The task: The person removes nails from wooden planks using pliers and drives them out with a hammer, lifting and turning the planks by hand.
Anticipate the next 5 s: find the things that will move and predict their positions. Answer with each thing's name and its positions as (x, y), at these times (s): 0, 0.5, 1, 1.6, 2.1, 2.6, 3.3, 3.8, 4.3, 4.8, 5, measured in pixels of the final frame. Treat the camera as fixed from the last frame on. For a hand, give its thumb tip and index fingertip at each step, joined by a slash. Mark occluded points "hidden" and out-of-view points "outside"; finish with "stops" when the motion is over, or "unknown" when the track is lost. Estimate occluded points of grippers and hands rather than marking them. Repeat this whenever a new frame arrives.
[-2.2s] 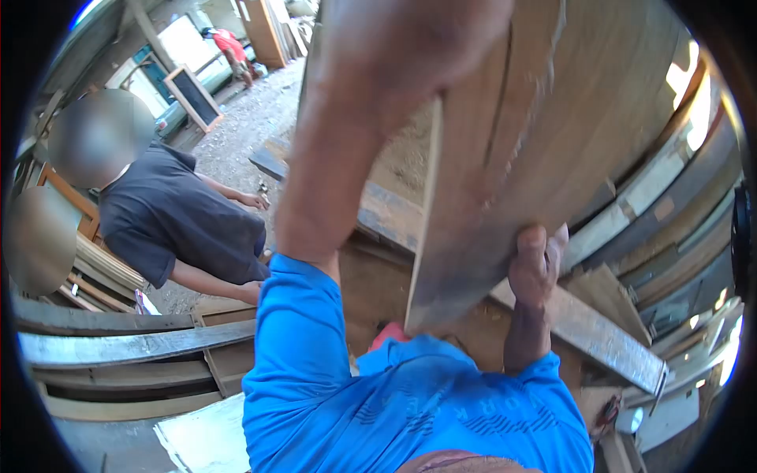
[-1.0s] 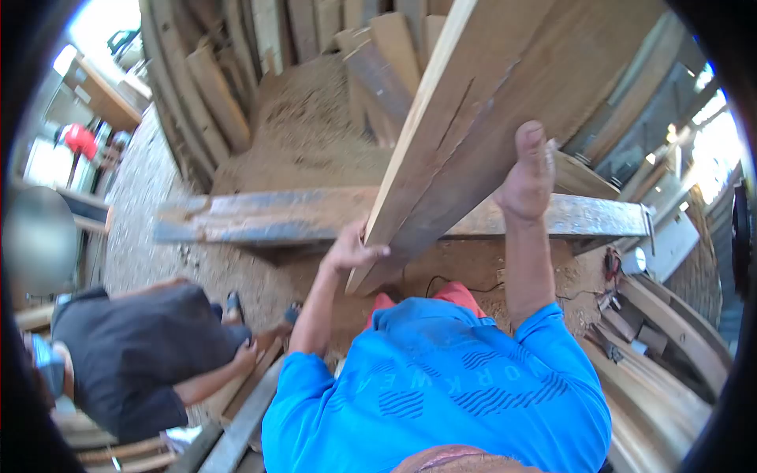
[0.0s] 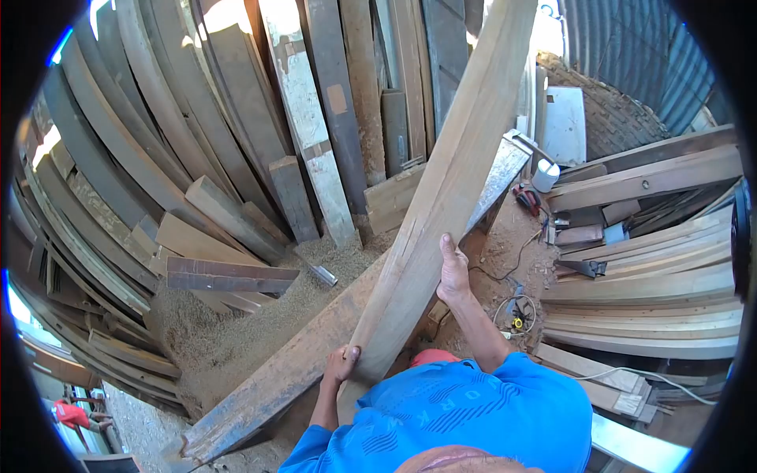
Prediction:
long wooden plank: (426, 236) (416, 276) (391, 286) (322, 345) (302, 365) (357, 303) (417, 253) (497, 165) stops
left hand: (358, 349)/(353, 353) (354, 358)/(345, 368) (344, 325)/(334, 333) (345, 343)/(320, 328) (276, 391)/(257, 399) (340, 326)/(329, 315) (402, 298)/(392, 268) (431, 282)/(410, 257) (490, 221)/(478, 200) (507, 183)/(502, 165) (508, 178)/(501, 160)
right hand: (444, 237)/(435, 232) (436, 263)/(426, 268) (423, 259)/(421, 273) (399, 294)/(408, 268) (391, 300)/(402, 283) (393, 301)/(407, 280) (474, 346)/(479, 355) (529, 330)/(524, 340) (539, 298)/(536, 304) (544, 232)/(542, 238) (545, 215)/(542, 221)

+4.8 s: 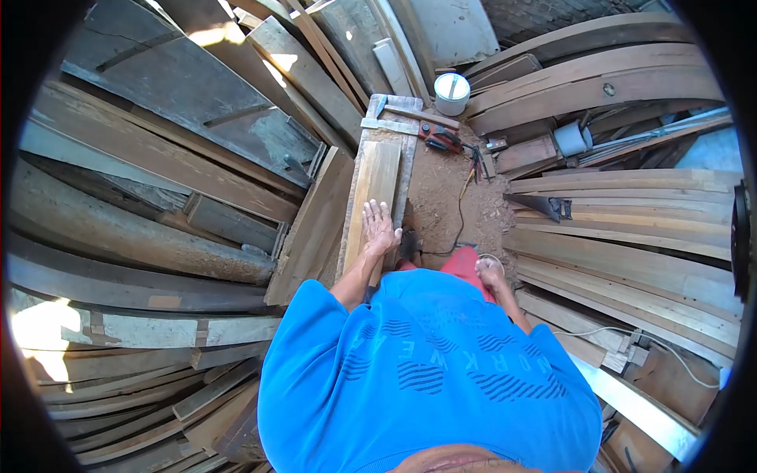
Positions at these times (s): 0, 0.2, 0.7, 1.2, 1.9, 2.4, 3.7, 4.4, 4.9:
long wooden plank: (376, 189) (376, 189) (378, 208) (367, 203) (368, 198) (363, 203) (392, 198) (386, 198) (391, 192)
hammer with wooden handle: (414, 114) (414, 114) (414, 114) (414, 114) (408, 106) (449, 111) (484, 175) (477, 161) (479, 162)
left hand: (399, 231)/(380, 203) (398, 221)/(376, 194) (370, 182)/(351, 178) (372, 153)/(360, 157) (373, 153)/(360, 157) (373, 154)/(358, 158) (369, 152)/(357, 159) (363, 156)/(345, 160) (376, 161)/(351, 155)
right hand: (476, 261)/(475, 266) (470, 243)/(469, 249) (473, 199)/(480, 195) (434, 125)/(436, 109) (421, 125)/(424, 123) (439, 115)/(441, 120) (483, 184)/(487, 188) (478, 167)/(481, 167) (476, 170)/(478, 171)

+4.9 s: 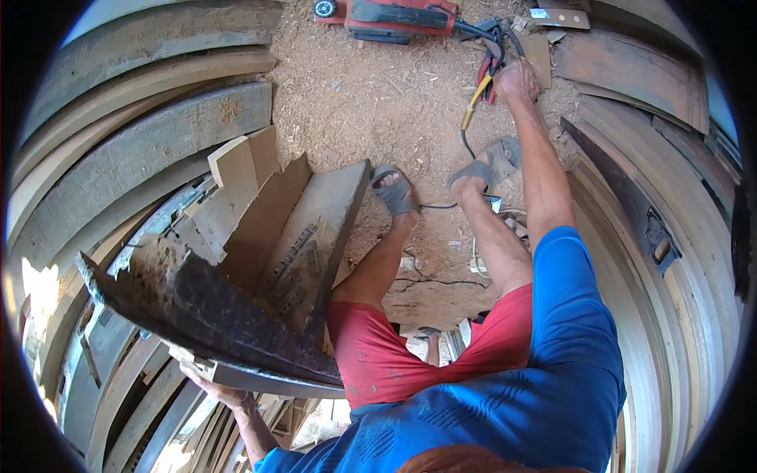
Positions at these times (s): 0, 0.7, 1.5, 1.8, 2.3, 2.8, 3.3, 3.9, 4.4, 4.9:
long wooden plank: (266, 381) (261, 399) (240, 384) (233, 387) stops
hammer with wooden handle: (511, 50) (528, 201) (309, 466) outside (210, 472) outside outside outside outside (190, 472)
small metal punch: hidden hidden hidden hidden hidden (177, 392) (168, 374) (173, 393) (174, 385) (178, 387)
left hand: (209, 362)/(178, 348) (194, 360)/(185, 346) (193, 360)/(181, 345) (193, 363)/(181, 352) (199, 386)/(162, 378) (192, 398)/(191, 397) (173, 379)/(171, 376) (177, 396)/(173, 397) (178, 387)/(172, 391) (178, 389)/(172, 389)
right hand: (502, 69)/(508, 67) (542, 203)/(552, 186) (320, 454)/(332, 444) outside (221, 457)/(224, 456) outside/(225, 471) outside outside outside outside

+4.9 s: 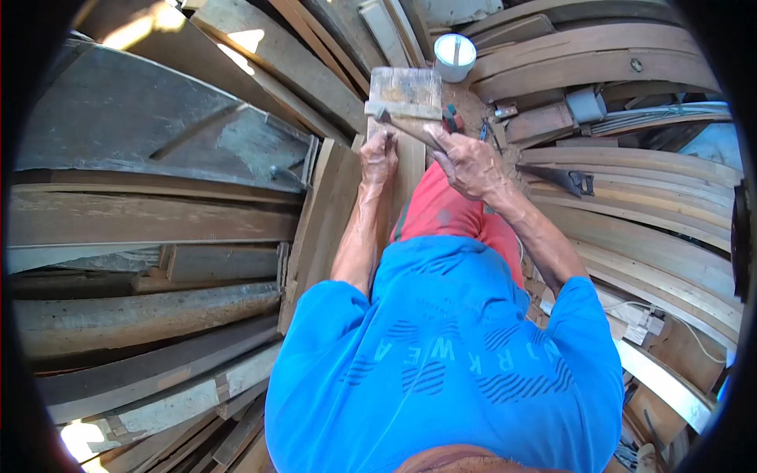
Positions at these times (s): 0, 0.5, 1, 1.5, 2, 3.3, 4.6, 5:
hammer with wooden handle: (414, 130) (442, 132) (465, 138) (468, 141) (435, 115) (464, 113) (455, 129) (424, 133)
small metal punch: (388, 138) (381, 131) (380, 127) (389, 123) (403, 118) (414, 117) (393, 142) (393, 140)
left hand: (392, 135)/(392, 130) (376, 121)/(379, 129) (381, 123)/(382, 124) (391, 124)/(391, 124) (398, 121)/(399, 125) (411, 123)/(408, 121) (386, 149)/(386, 148) (385, 149)/(385, 149)
right hand: (433, 154)/(428, 125) (450, 161)/(450, 136) (466, 167)/(466, 149) (469, 166)/(470, 148) (451, 139)/(446, 110) (469, 135)/(466, 117) (463, 156)/(465, 127) (441, 157)/(436, 129)

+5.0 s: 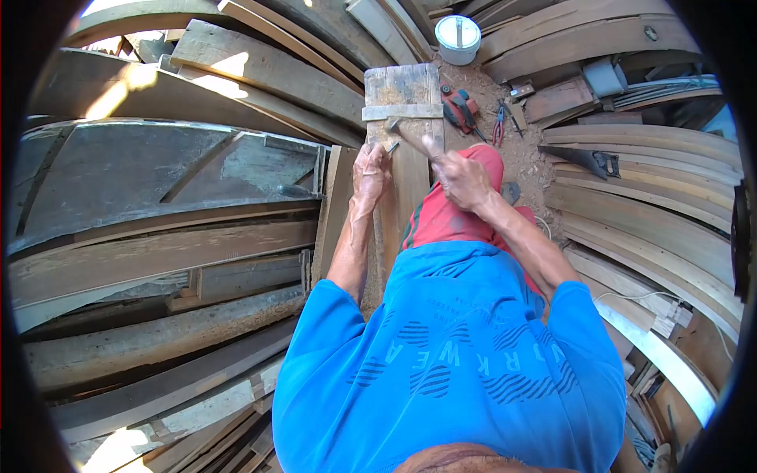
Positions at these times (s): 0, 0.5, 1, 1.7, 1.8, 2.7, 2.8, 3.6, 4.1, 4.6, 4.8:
hammer with wooden handle: (418, 142) (448, 99) (434, 110) (417, 110) (408, 112) (368, 121) (362, 127) (417, 129) (457, 130) (470, 111) (470, 109)
small metal punch: (392, 148) (390, 147) (390, 148) (375, 141) (376, 141) (380, 140) (380, 140) (379, 137) (394, 125) stops
left hand: (384, 157)/(384, 158) (383, 154)/(380, 155) (386, 155)/(383, 156) (382, 138)/(382, 140) (384, 139)/(383, 139) (389, 137)/(385, 141) (388, 136)/(384, 141) (369, 125)/(372, 132) (394, 112)/(390, 116) (402, 118)/(400, 118) (404, 120)/(401, 120)
right hand: (438, 165)/(431, 135) (453, 133)/(457, 88) (444, 143)/(443, 101) (430, 146)/(427, 103) (424, 148)/(418, 103) (403, 149)/(385, 116) (380, 152)/(363, 109) (425, 158)/(422, 136) (459, 158)/(457, 140) (474, 142)/(481, 108) (474, 138)/(480, 108)

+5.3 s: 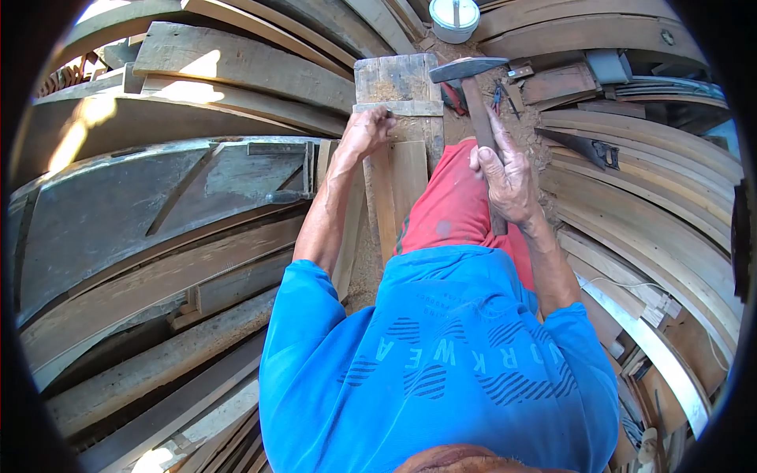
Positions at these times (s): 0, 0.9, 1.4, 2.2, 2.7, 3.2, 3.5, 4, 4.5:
hammer with wooden handle: (478, 112) (415, 58) (417, 66) (422, 67) (419, 73) (423, 61) (429, 67) (427, 46) (416, 59)
small metal punch: (388, 117) (387, 118) (393, 119) (392, 118) (393, 120) (385, 131) (365, 121) (384, 119) (387, 119)
left hand: (392, 120)/(387, 122) (393, 117)/(391, 126) (398, 119)/(393, 129) (398, 119)/(393, 130) (398, 120)/(393, 131) (392, 133)/(387, 136) (375, 129)/(374, 134) (388, 116)/(388, 122) (391, 116)/(389, 125)
right hand: (480, 148)/(483, 108) (434, 74)/(420, 54) (436, 76)/(423, 64) (442, 77)/(428, 71) (438, 80)/(423, 72) (433, 69)/(426, 58) (439, 81)/(434, 68) (440, 58)/(433, 44) (431, 71)/(420, 55)

